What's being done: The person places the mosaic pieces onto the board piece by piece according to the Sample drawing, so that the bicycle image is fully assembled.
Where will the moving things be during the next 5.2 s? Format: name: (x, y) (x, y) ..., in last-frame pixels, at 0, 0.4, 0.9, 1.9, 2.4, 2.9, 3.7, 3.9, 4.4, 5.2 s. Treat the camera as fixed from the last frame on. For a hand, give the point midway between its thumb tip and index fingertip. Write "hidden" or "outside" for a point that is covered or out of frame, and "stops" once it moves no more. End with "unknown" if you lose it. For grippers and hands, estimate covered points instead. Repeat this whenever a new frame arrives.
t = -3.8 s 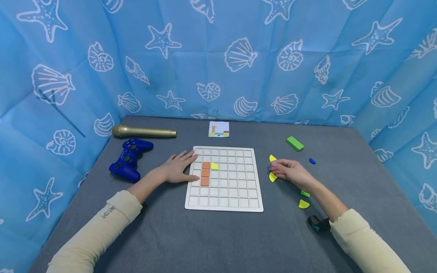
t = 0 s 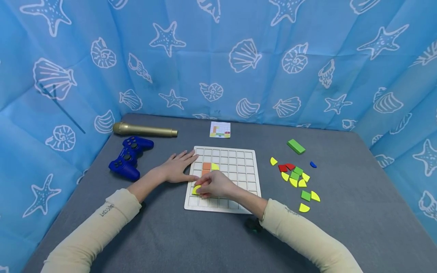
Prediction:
right hand: (200, 190) (200, 189) (202, 182) (196, 176) (188, 181) (190, 177) (242, 162) (263, 164) (299, 178) (305, 197)

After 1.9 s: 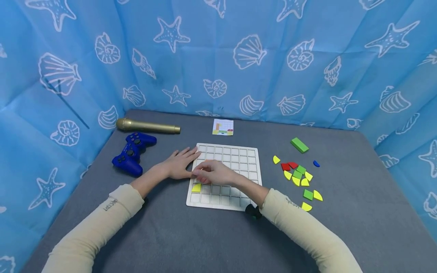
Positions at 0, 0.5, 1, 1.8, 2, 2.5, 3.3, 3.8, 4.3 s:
right hand: (198, 174) (190, 178) (192, 174) (245, 160) (266, 162) (302, 177) (308, 196) (309, 206) (308, 205)

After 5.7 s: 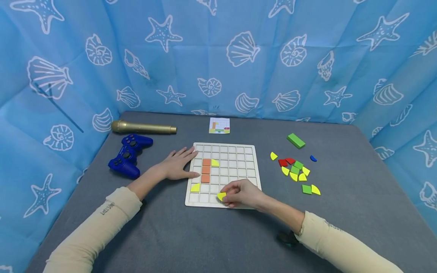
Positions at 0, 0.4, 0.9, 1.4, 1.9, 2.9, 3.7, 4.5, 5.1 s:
yellow quarter-circle mosaic piece: (221, 196) (207, 196) (196, 195) stops
right hand: (226, 198) (212, 198) (201, 198) (201, 194) (202, 191) (213, 184) (284, 161) (321, 171) (317, 185)

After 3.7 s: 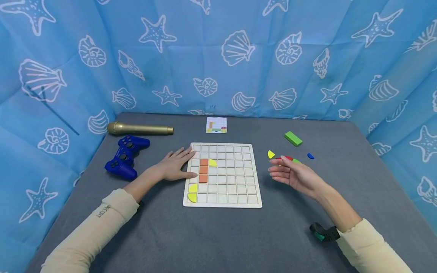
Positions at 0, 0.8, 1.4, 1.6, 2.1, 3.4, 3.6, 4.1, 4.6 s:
yellow quarter-circle mosaic piece: (312, 187) (312, 187) (312, 187) (313, 188) (313, 187) (310, 176) (300, 174) (266, 174) (238, 177)
right hand: (281, 160) (318, 168) (314, 182) (314, 185) (314, 185) (311, 177) (302, 175) (270, 174) (242, 179)

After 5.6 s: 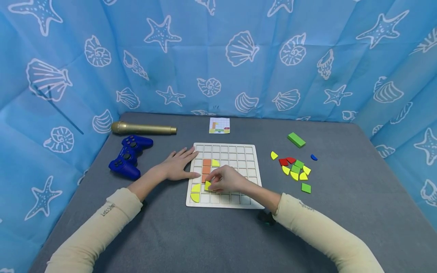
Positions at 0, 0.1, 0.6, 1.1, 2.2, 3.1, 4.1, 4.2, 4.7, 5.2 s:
right hand: (212, 186) (211, 187) (210, 187) (210, 184) (214, 179) (237, 172) (304, 160) (310, 160) (319, 160) (312, 166)

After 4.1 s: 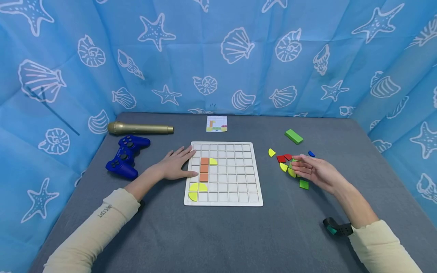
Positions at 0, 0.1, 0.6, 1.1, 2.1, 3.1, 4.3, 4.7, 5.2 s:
yellow quarter-circle mosaic piece: (304, 166) (304, 166) (304, 166) (304, 166) (308, 165) (291, 163) (227, 187) (209, 194) (204, 196)
right hand: (301, 157) (307, 157) (317, 156) (309, 163) (311, 164) (296, 162) (232, 186) (215, 193) (211, 194)

